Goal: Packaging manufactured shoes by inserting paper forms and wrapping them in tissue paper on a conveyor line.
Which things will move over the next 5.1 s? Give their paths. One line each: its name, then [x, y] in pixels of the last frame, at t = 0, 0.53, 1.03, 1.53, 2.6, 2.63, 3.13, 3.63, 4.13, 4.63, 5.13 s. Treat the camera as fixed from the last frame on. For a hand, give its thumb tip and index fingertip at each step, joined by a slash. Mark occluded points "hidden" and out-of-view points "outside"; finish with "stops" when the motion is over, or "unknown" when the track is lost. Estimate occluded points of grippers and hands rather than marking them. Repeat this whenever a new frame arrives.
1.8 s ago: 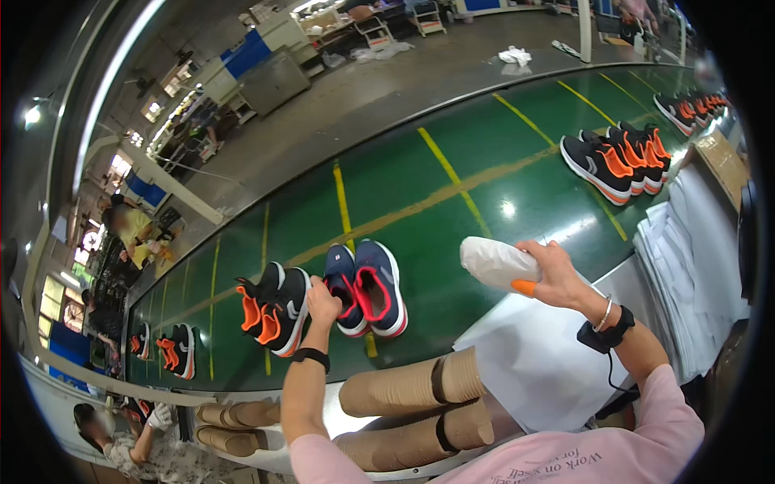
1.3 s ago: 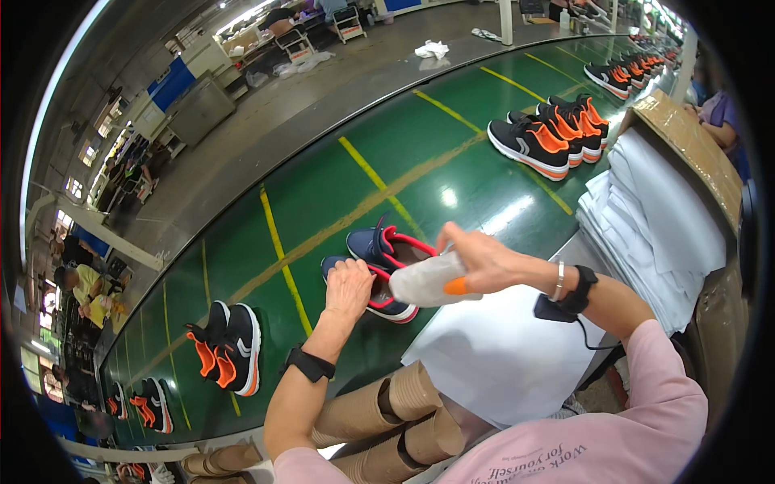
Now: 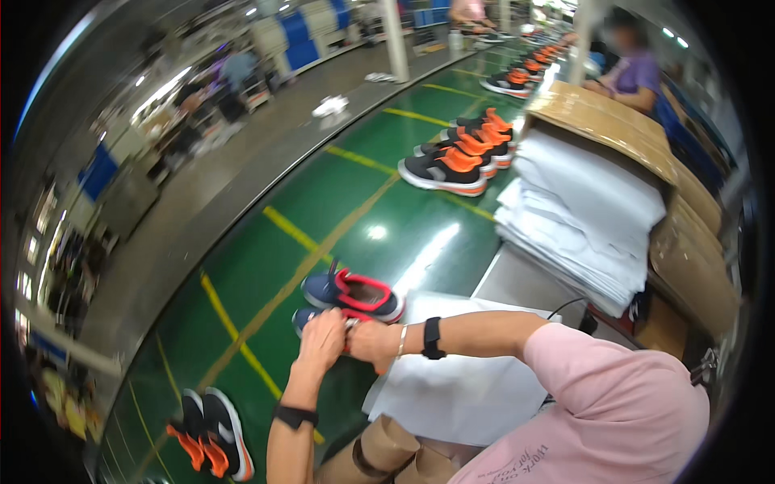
navy sneaker with pink lining: [310, 322] [331, 363] stops
navy sneaker with pink lining: [352, 294] [362, 284] [331, 315] stops
black and orange sneaker: [443, 172] [444, 173] [373, 285] [390, 288] stops
black and orange sneaker: [461, 155] [456, 150] [360, 239] [367, 225] stops
brown paper shoe form: hidden hidden hidden [425, 474] [500, 481] [499, 480] [446, 416] hidden hidden hidden hidden
white tissue paper sheet: [460, 381] [460, 381] [460, 381] [460, 381] [466, 371] [464, 370] [478, 393] [513, 307] [525, 269] [466, 244] [473, 222]
left hand: [344, 320]/[336, 321] [402, 315]/[395, 288] [345, 380]/[342, 351] outside/[414, 474] [498, 478]/[472, 454] [496, 474]/[473, 453] [454, 411]/[441, 408] [494, 368]/[489, 365] [484, 289]/[481, 270] [467, 255]/[453, 235] [432, 222]/[430, 226]
right hand: [379, 363]/[363, 349] [462, 156]/[469, 149] [394, 251]/[387, 244] [450, 480]/[452, 469] [451, 392]/[443, 388] [451, 384]/[444, 380] [488, 377]/[478, 376] [487, 315]/[482, 274] [560, 337]/[594, 253] [480, 270]/[494, 214] [482, 248]/[501, 212]

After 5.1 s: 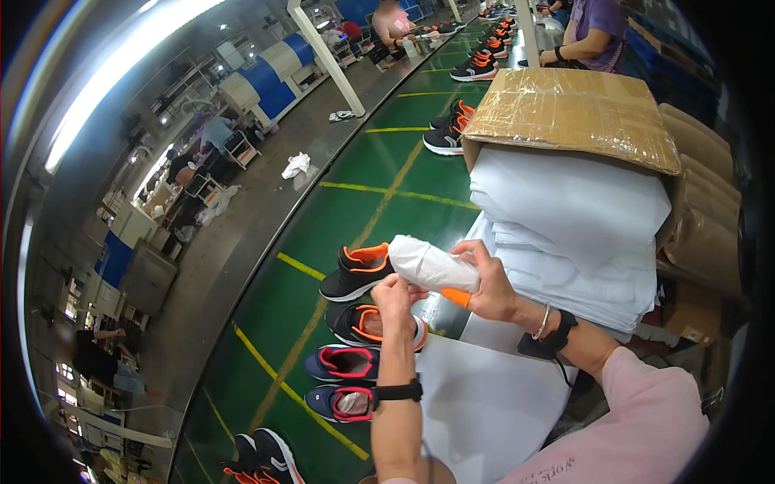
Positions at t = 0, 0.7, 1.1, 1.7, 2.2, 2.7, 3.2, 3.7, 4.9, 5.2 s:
black and orange sneaker: [357, 273] [411, 299] [413, 297] [412, 277] [408, 251] stops
brown paper shoe form: [428, 483] [428, 483] [428, 483] [428, 483] [428, 483] [451, 474] [448, 477] [422, 483] hidden hidden
white tissue paper sheet: [432, 266] [429, 280] [388, 283] hidden hidden hidden hidden hidden hidden hidden
white tissue paper sheet: [484, 405] [484, 405] [484, 405] [484, 405] [484, 405] [484, 405] [471, 399] [472, 403] [447, 365] [466, 361]
left hand: [405, 266]/[406, 268] [384, 284]/[368, 284] [379, 283]/[376, 281] [396, 269]/[390, 266] outside outside [470, 483]/outside outside [424, 392]/[419, 375] [463, 379]/[447, 355]
right hand: [445, 290]/[456, 251] [442, 283]/[440, 249] [396, 293]/[391, 268] [431, 301]/[417, 288] [434, 427]/[421, 421] [472, 459]/[440, 463] [456, 439]/[445, 436] [460, 443]/[461, 444] [470, 444]/[512, 360] [440, 373]/[463, 335]

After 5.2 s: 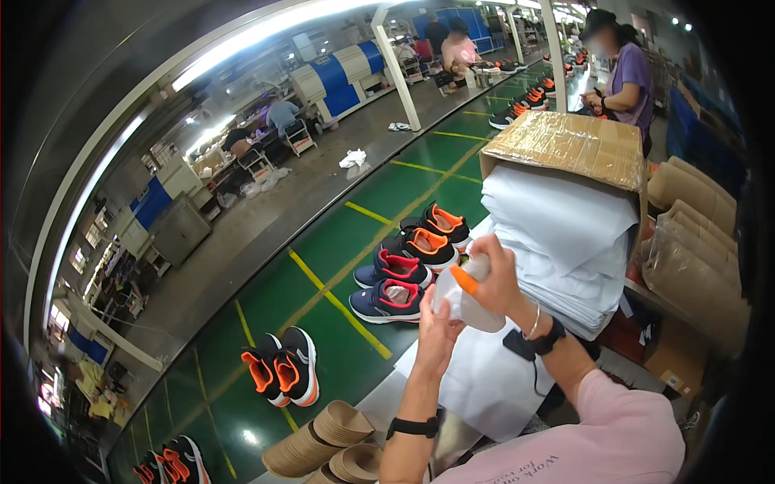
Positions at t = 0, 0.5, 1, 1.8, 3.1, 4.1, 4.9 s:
brown paper shoe form: hidden hidden hidden hidden [349, 433] [359, 416] [349, 442]
white tissue paper sheet: [466, 296] [418, 247] [387, 271] [396, 272] hidden hidden hidden
white tissue paper sheet: [478, 381] [478, 381] [478, 381] [478, 381] [478, 381] [449, 389] [407, 406]
left hand: [462, 305]/[453, 288] [388, 254]/[374, 253] [371, 266]/[368, 263] [383, 257]/[382, 254] [350, 435]/[335, 410] [373, 425]/[359, 421] [369, 453]/[367, 442]
right hand: [447, 279]/[467, 249] [434, 264]/[434, 239] [398, 275]/[391, 254] [400, 279]/[394, 258] [363, 400]/[365, 399] [404, 413]/[402, 412] [415, 403]/[409, 403]

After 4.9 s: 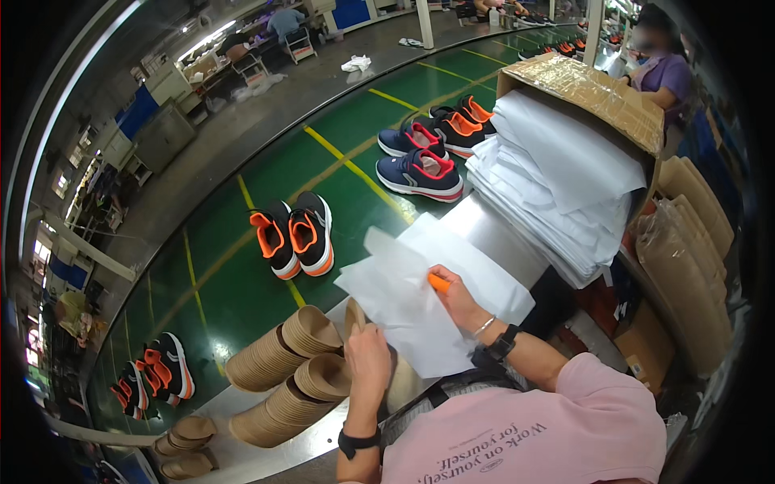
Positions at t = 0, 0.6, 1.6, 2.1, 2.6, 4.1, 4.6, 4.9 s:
black and orange sneaker: [275, 240] [275, 240] [275, 240] [275, 240] [299, 250] [392, 186] stops
white tissue paper sheet: [412, 290] [408, 270] [402, 229] [337, 237] [340, 257] [373, 186] stops
left hand: [377, 333]/[375, 320] [441, 331]/[435, 300] [381, 227]/[368, 199] [275, 229]/[271, 227] [295, 240]/[284, 220] [221, 347]/[220, 342] [341, 389]/[310, 357] [463, 303]/[419, 263]
right hand: [425, 283]/[420, 281] [421, 301]/[391, 248] [344, 201]/[362, 166] [337, 243]/[341, 216] [325, 244]/[326, 220] [323, 369]/[322, 361] [342, 391]/[342, 384] [462, 284]/[463, 279]

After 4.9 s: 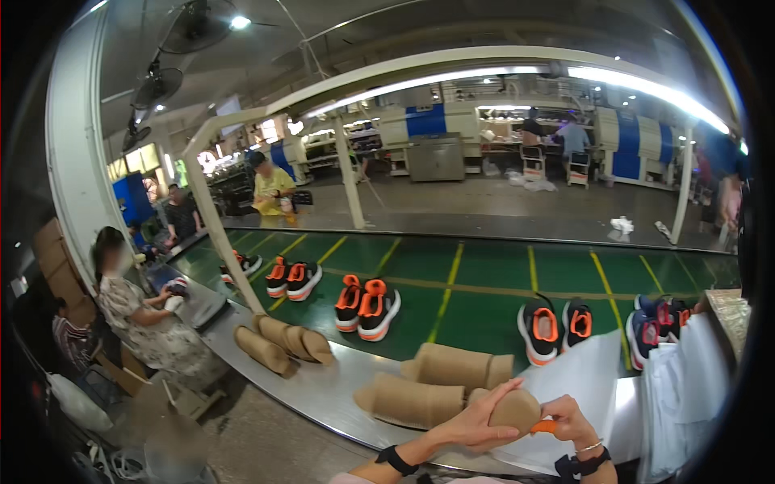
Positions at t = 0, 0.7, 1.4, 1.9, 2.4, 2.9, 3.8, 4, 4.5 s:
black and orange sneaker: [539, 330] [539, 330] [539, 330] [539, 330] [539, 330] [539, 330] [539, 330] [565, 334] [605, 329]
black and orange sneaker: [576, 324] [576, 324] [576, 324] [576, 324] [592, 340] [587, 348] [588, 348] [589, 339] [629, 327]
brown paper shoe form: [513, 413] [531, 418] hidden hidden hidden hidden hidden hidden hidden
white tissue paper sheet: [569, 393] [580, 404] [641, 310] [650, 358] [641, 304] [605, 319] [596, 335] hidden hidden
left hand: [519, 432]/[524, 385] [537, 435]/[528, 422] [585, 462]/[606, 430] [646, 358]/[648, 345] [623, 292]/[620, 303] [599, 319]/[593, 318] [602, 317]/[597, 316] [596, 312]/[591, 309] [482, 376]/[493, 350]
right hand: [532, 426]/[536, 423] [588, 388]/[582, 391] [622, 322]/[648, 284] [650, 335]/[662, 331] [633, 329]/[646, 310] [608, 336]/[618, 322] [595, 336]/[603, 319] [600, 321]/[606, 310] [486, 368]/[488, 365]

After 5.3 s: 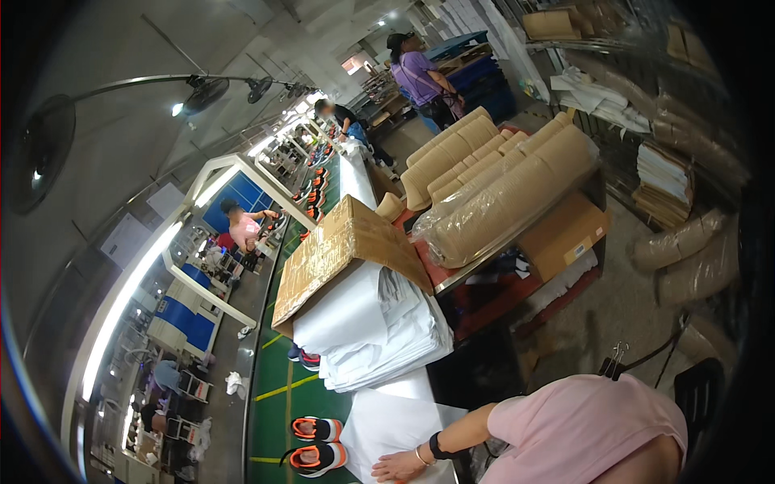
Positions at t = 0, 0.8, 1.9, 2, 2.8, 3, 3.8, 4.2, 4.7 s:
white tissue paper sheet: [394, 430] outside [336, 427] [372, 424] outside outside outside outside outside
left hand: outside outside [381, 392]/[362, 380] [368, 417]/[347, 406] outside outside outside outside outside
right hand: outside/[376, 475] outside/[305, 475] [347, 436]/[348, 415] [330, 421]/[332, 410] outside outside/[296, 482] outside outside outside

